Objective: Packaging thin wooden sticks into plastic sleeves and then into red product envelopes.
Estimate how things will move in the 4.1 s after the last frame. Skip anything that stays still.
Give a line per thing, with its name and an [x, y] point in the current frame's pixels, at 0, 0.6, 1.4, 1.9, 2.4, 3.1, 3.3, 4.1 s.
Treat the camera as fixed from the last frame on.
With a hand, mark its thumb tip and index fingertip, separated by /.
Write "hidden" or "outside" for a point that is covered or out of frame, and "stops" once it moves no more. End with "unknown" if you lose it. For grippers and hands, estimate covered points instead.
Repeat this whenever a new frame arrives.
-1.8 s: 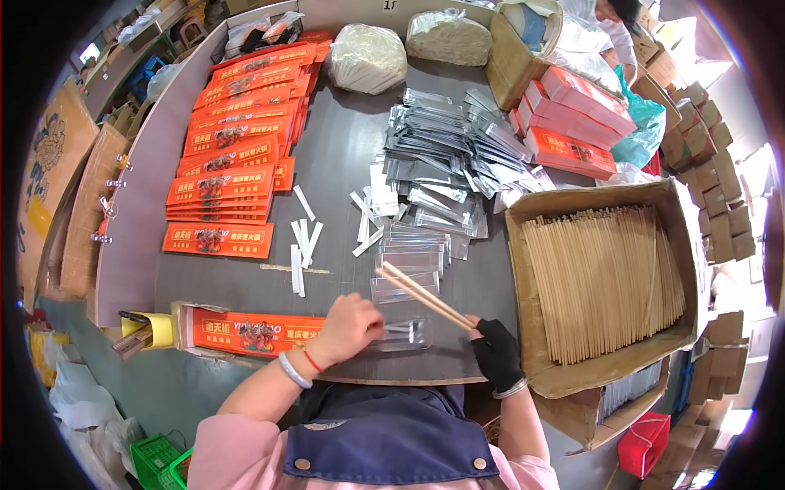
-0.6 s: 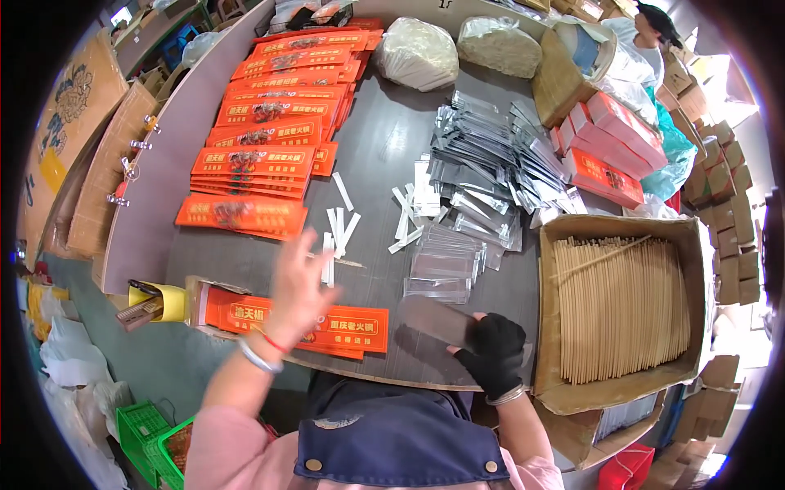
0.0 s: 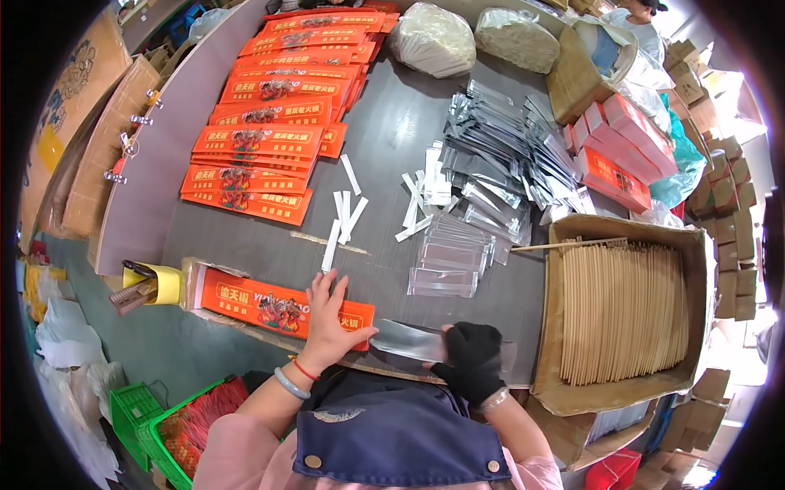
metal insertion guide: [417, 342] [421, 336] [421, 336] [421, 336] [421, 336] [420, 331] [431, 324] [419, 335]
red printed envelope: [290, 310] [301, 312] [301, 312] [301, 312] [297, 307] [312, 316] [296, 307] [246, 177]
single wooden chopstick: [569, 244] [580, 249] [609, 278] hidden hidden hidden hidden hidden
pair of wooden chopsticks: hidden hidden hidden [563, 307] [435, 341] hidden hidden hidden
silvery plastic sachet: [442, 283] [442, 283] [442, 283] [434, 283] [416, 334] hidden hidden hidden
white wrapped toothpick: [331, 246] [340, 239] [421, 284] [433, 280] [398, 340] hidden hidden hidden
left hand: [373, 329]/[347, 280] [327, 250]/[323, 247] [400, 287]/[398, 282] [412, 294]/[417, 279] [371, 349]/[376, 311] [391, 349]/[414, 317] [390, 330]/[399, 323] [371, 327]/[347, 280]
right hand: [425, 366]/[441, 330] [531, 254]/[543, 248] [559, 327]/[578, 309] [552, 343]/[564, 334] [478, 355]/[475, 337] [418, 352]/[434, 314] [438, 346]/[457, 306] [434, 355]/[453, 322]

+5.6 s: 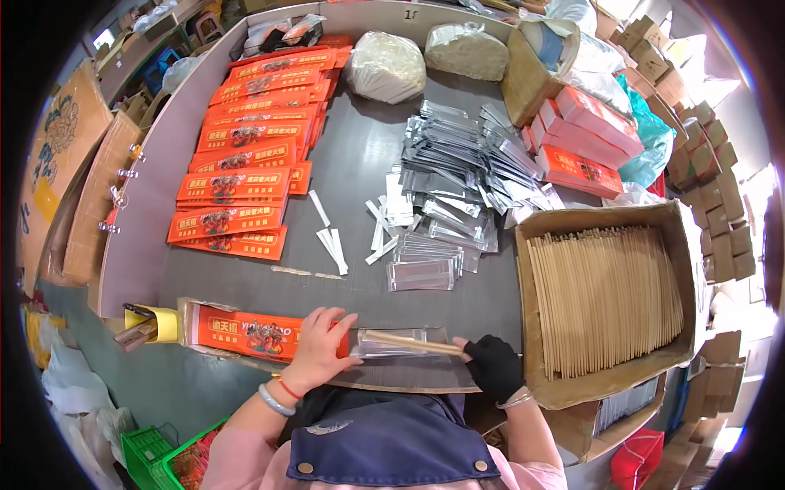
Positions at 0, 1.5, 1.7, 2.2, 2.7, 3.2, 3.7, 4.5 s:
metal insertion guide: [402, 344] [432, 311] [431, 312] [404, 343] stops
red printed envelope: [272, 337] [265, 250] [216, 240] [221, 261] stops
silvery plastic sachet: [421, 276] [421, 276] [421, 276] [421, 276] [421, 276] [421, 274] [406, 341] hidden
white wrapped toothpick: [329, 246] [329, 246] [329, 246] [329, 246] [324, 242] [389, 246] [400, 340] hidden
left hand: [357, 359]/[355, 325] [299, 242]/[325, 205] [305, 265]/[307, 237] [353, 342]/[326, 304] [346, 269]/[331, 257] [398, 281]/[398, 272] [386, 346]/[382, 331] [375, 357]/[392, 334]
right hand: [468, 353]/[463, 339] [445, 341]/[468, 313] [442, 342]/[464, 314] [422, 364]/[435, 331] [464, 330]/[479, 309] [540, 338]/[546, 337] [494, 342]/[493, 328] [394, 360]/[408, 322]

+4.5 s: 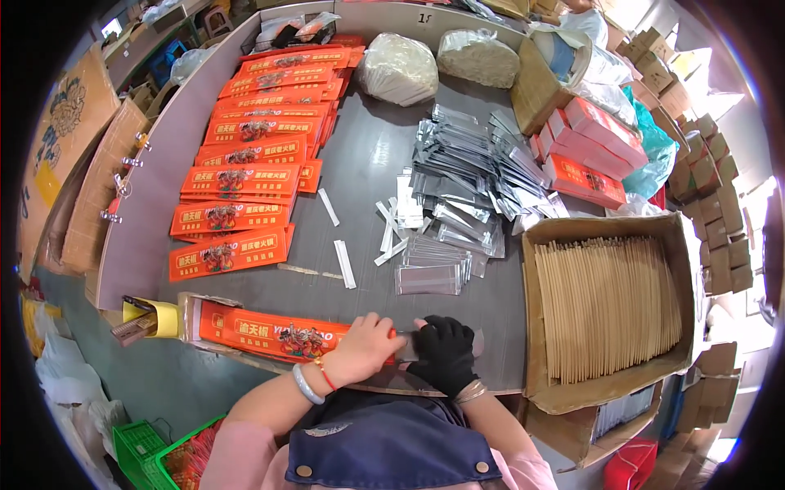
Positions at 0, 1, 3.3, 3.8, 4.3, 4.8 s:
metal insertion guide: [407, 345] [386, 346] [433, 326] [382, 353] [407, 351] [407, 351]
red printed envelope: [307, 339] [234, 230] stops
red printed envelope: hidden [279, 334] [250, 224] [235, 209] stops
silvery plastic sachet: hidden hidden [430, 288] [430, 288] [430, 288] [430, 322]
white wrapped toothpick: [347, 263] [347, 263] [347, 263] [347, 263] [385, 271] [427, 314]
left hand: [382, 359]/[401, 336] [363, 301]/[343, 277] [337, 302]/[334, 275] [360, 350]/[333, 303] [371, 281]/[370, 278] [404, 341]/[401, 324]
right hand: [402, 362]/[417, 325] [400, 354]/[416, 321] [441, 353]/[464, 325] [379, 375]/[392, 339] [547, 342]/[560, 340] [547, 344]/[553, 340]

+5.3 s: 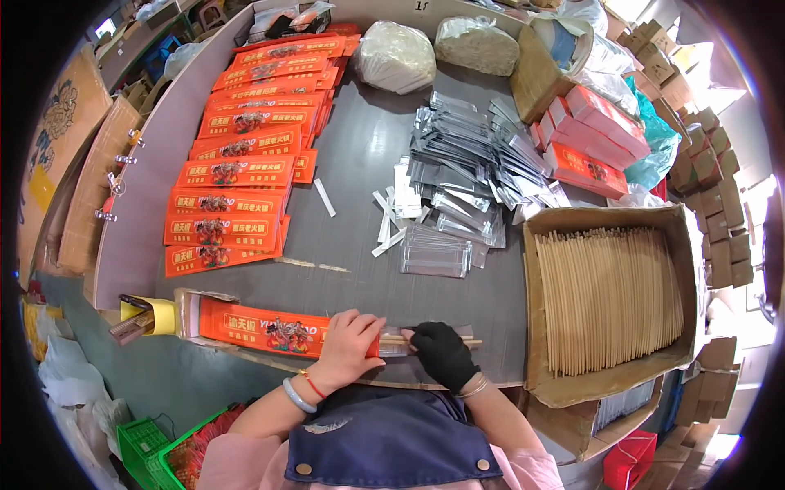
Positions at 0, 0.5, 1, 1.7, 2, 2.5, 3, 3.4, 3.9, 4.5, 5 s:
metal insertion guide: [402, 343] [420, 331] [417, 330] [406, 343] [406, 343] [406, 343] [406, 343] [406, 343] [406, 343] [406, 343] [409, 349]
red printed envelope: [290, 333] [296, 330] [220, 218] stops
red printed envelope: hidden hidden [276, 333] [274, 329] [274, 329] [274, 329] [274, 329] [274, 329] [274, 329] [288, 333] [295, 336]
pair of wooden chopsticks: hidden hidden hidden hidden hidden [539, 294] [540, 288] [558, 272] [501, 275] [410, 338] hidden
silvery plastic sachet: hidden hidden hidden [431, 261] [431, 261] [431, 261] [431, 261] [419, 296] [413, 322] [407, 340] hidden
white wrapped toothpick: [389, 243] [389, 243] [389, 243] [390, 238] [375, 257] [412, 230] [393, 186] [417, 293] [419, 316] hidden hidden
white wrapped toothpick: hidden hidden hidden hidden [373, 289] [364, 288] [354, 287] stops
left hand: [374, 362]/[377, 320] [380, 350]/[399, 325] [351, 331]/[328, 288] [385, 252]/[382, 237] [363, 289]/[359, 281] [398, 236]/[393, 238] [393, 193]/[387, 182] [409, 294]/[415, 280] [410, 322]/[414, 312] [374, 362]/[379, 322] [378, 355]/[389, 345]
right hand: [421, 346]/[418, 335] [419, 348]/[434, 319] [437, 358]/[459, 329] [498, 321]/[521, 305] [546, 337]/[561, 330] [548, 334]/[555, 328] [550, 327]/[558, 323] [534, 315]/[533, 313] [501, 316]/[498, 311] [442, 342]/[442, 331] [409, 362]/[419, 329]

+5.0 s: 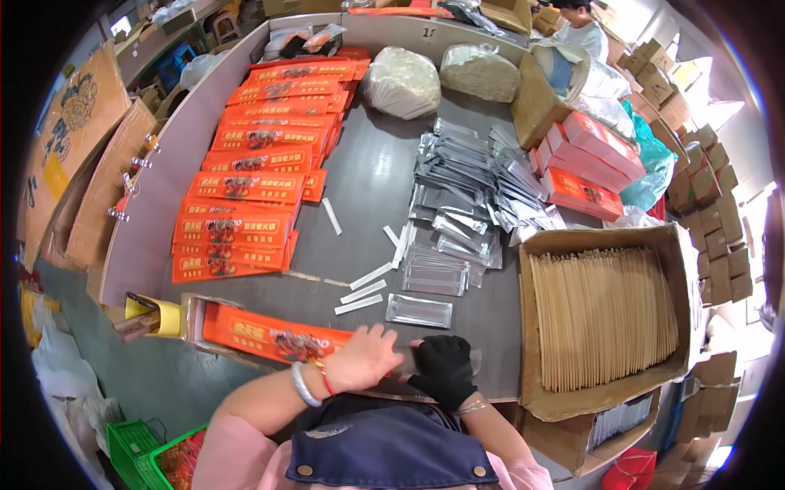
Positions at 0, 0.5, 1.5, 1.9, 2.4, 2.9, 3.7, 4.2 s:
metal insertion guide: [410, 361] [412, 350] hidden hidden [418, 351] [418, 351] [418, 351] [424, 336]
red printed envelope: [300, 344] [226, 263] stops
red printed envelope: hidden [283, 340] [274, 335] [274, 335] [274, 335] [274, 335] [310, 338] [254, 196]
pair of wooden chopsticks: hidden hidden hidden hidden [565, 300] [455, 319] hidden hidden
silvery plastic sachet: [420, 311] [420, 311] [420, 311] [420, 311] [430, 304] [410, 356] hidden hidden
white wrapped toothpick: [363, 292] [363, 292] [408, 295] [425, 296] [425, 309] [405, 357] hidden hidden
left hand: [380, 366]/[391, 357] [364, 353]/[333, 309] [407, 302]/[404, 294] [415, 315]/[416, 294] [415, 311]/[421, 293] [395, 364]/[397, 345] [385, 362]/[400, 333] [340, 325]/[325, 284]
right hand: [409, 375]/[420, 343] [427, 373]/[445, 342] [532, 342]/[544, 342] [534, 345]/[544, 346] [553, 352]/[565, 344] [498, 355]/[497, 342] [395, 365]/[409, 329] [439, 364]/[458, 332]

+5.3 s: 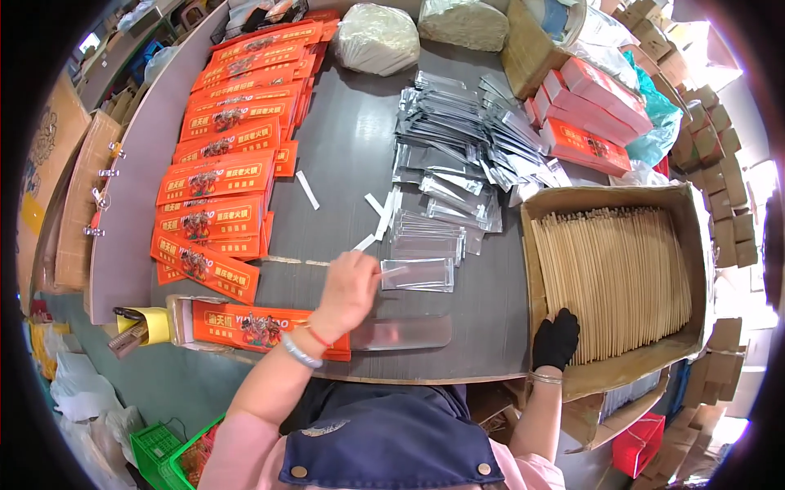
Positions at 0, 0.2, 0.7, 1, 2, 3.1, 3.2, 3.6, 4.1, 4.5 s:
red printed envelope: [270, 330] [270, 330] [270, 330] [285, 329] [216, 186] stops
pair of wooden chopsticks: hidden [544, 279] [433, 301] [400, 332] hidden hidden hidden hidden hidden hidden
pair of wooden chopsticks: hidden hidden hidden hidden hidden hidden [539, 278] [544, 298] stops
silvery plastic sachet: [417, 274] [422, 277] [401, 332] [397, 336] hidden hidden hidden hidden hidden hidden
white wrapped toothpick: [391, 272] [420, 280] [390, 328] hidden hidden hidden hidden hidden hidden hidden
white wrapped toothpick: [363, 244] [363, 244] [363, 244] [363, 244] [363, 244] [418, 274] [419, 274] [471, 314] hidden hidden
white wrapped toothpick: hidden hidden hidden hidden hidden [385, 217] [385, 217] [385, 217] [378, 219] [389, 257]
white wrapped toothpick: [374, 205] [374, 205] [374, 205] [374, 205] [374, 205] [374, 205] [374, 205] [374, 205] [376, 233] [356, 235]
left hand: [377, 281]/[374, 273] [402, 283]/[406, 266] [378, 342]/[379, 315] [372, 355]/[372, 313] [355, 338]/[318, 289] [397, 275]/[398, 264] [400, 274]/[400, 267] [446, 313]/[445, 304] [366, 233]/[360, 231] [359, 261]/[357, 262]
right hand: [550, 318]/[557, 319] [550, 328]/[555, 327] [498, 327]/[493, 313] [431, 335]/[430, 323] [429, 355]/[444, 318] [550, 325]/[560, 320] [548, 325]/[557, 318] [469, 317]/[478, 303] [516, 424]/[515, 426] [492, 413]/[494, 408]

